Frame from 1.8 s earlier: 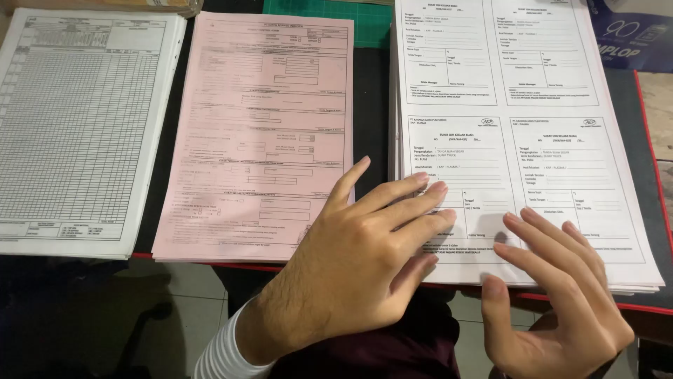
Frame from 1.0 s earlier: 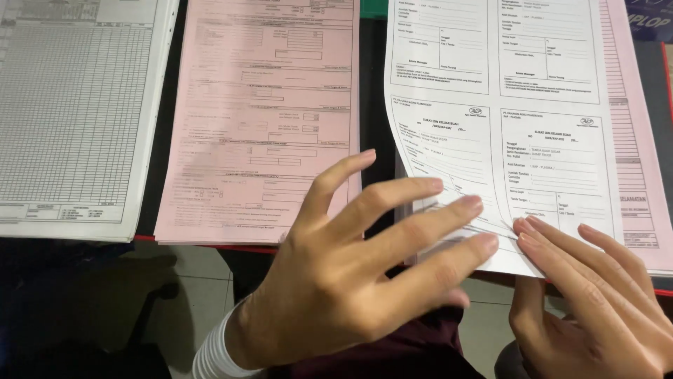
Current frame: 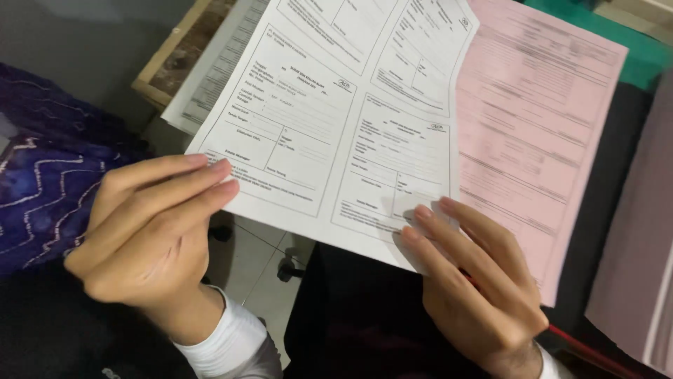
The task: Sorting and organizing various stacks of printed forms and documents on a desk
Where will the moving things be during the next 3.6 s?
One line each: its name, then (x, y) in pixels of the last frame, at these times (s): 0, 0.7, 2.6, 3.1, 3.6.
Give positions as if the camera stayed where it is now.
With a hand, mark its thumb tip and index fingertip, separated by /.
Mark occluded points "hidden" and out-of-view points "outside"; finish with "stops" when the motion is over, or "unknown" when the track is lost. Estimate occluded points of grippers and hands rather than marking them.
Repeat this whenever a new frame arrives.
white sheet with four permit slips: (363, 84) (285, 52) (306, 51) stops
pink checklist form: outside outside outside outside (539, 218)
left hand: (200, 192)/(208, 184) (130, 127)/(126, 82) (578, 311)/(570, 286) outside (600, 316)/(590, 280)
right hand: (431, 227)/(405, 235) (292, 151)/(264, 132) outside outside (558, 353)/(603, 319)

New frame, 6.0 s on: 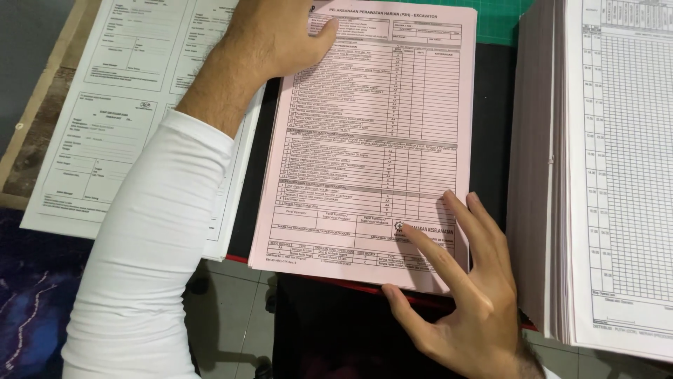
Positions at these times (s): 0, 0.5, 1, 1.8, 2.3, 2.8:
pink checklist form: (370, 142) (370, 142) (367, 138) (356, 131) stops
right hand: (388, 282)/(408, 229) (382, 283)/(400, 230) (375, 280)/(390, 237) (364, 272)/(355, 215) (366, 290)/(375, 224) (572, 309)/(612, 244)

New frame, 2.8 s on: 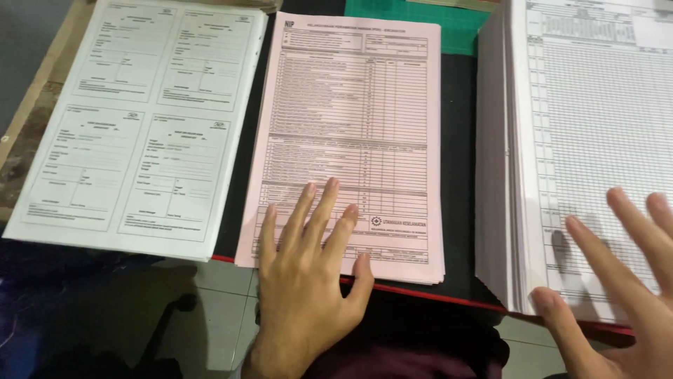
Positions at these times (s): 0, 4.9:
white dense grid form: (608, 153) (92, 145)
left hand: (367, 257)/(356, 208) outside

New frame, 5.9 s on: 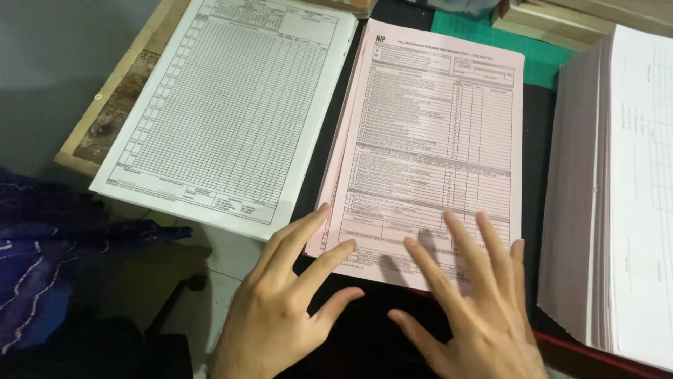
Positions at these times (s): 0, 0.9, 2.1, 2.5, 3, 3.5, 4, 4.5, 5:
pink checklist form: (431, 156) (430, 149) (406, 141) stops
white landscape table form: (646, 189) (646, 189) (646, 189) (670, 186) (556, 219) (325, 205) (261, 182) (224, 211) (190, 171)
left hand: (361, 290)/(353, 246) (366, 271)/(356, 239) (451, 282)/(436, 257) (459, 283)/(435, 263) (468, 274)/(458, 202) (270, 280)/(280, 266) (125, 292)/(16, 275) outside outside
right hand: (392, 317)/(408, 238) (443, 291)/(467, 246) (644, 339)/outside outside outside outside (282, 262)/(262, 276) (286, 222)/(275, 209) (258, 211)/(266, 205)

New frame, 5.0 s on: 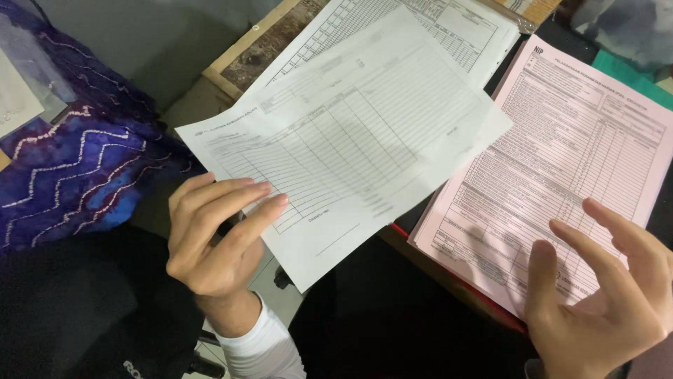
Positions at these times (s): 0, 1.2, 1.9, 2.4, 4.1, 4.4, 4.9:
white landscape table form: (342, 142) (362, 87) (372, 81) (380, 76) (461, 101) stops
left hand: (264, 187)/(286, 204) (231, 107)/(220, 74) (319, 32)/outside (358, 19)/outside (512, 273)/(522, 254) (503, 265)/(509, 251) (500, 264)/(496, 250)
right hand: (543, 228)/(558, 225) (361, 232)/(382, 180) (370, 208)/(381, 176) (373, 208)/(385, 177) outside outside outside

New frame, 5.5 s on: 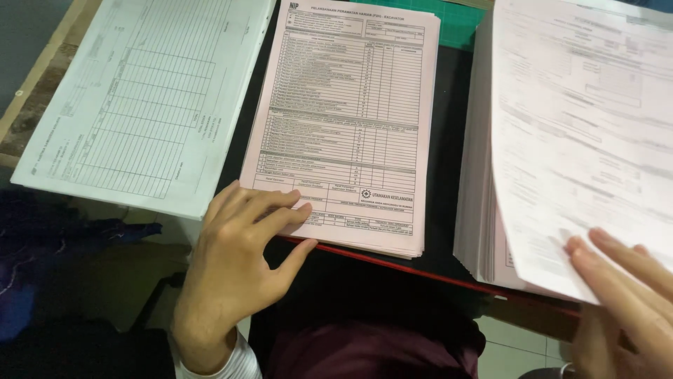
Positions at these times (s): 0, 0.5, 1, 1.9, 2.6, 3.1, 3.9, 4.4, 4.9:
pink form with faded boxed sections: (594, 137) (385, 137) (387, 138) (367, 133) (359, 125) (354, 123) (352, 134) (346, 117) (346, 117)
left hand: (313, 239)/(309, 216) (313, 260)/(274, 172) (317, 255)/(310, 203) (314, 252)/(294, 208) (313, 247)/(294, 200) (323, 249)/(295, 169) (345, 42)/(312, 1) (360, 228)/(351, 197) (348, 225)/(346, 196)
right hand: (597, 289)/(577, 250) (373, 244)/(353, 226) (367, 275)/(378, 220) (403, 253)/(390, 220) (386, 254)/(397, 212) (377, 256)/(391, 214) (368, 261)/(384, 218) (361, 251)/(381, 207) (407, 294)/(417, 243)

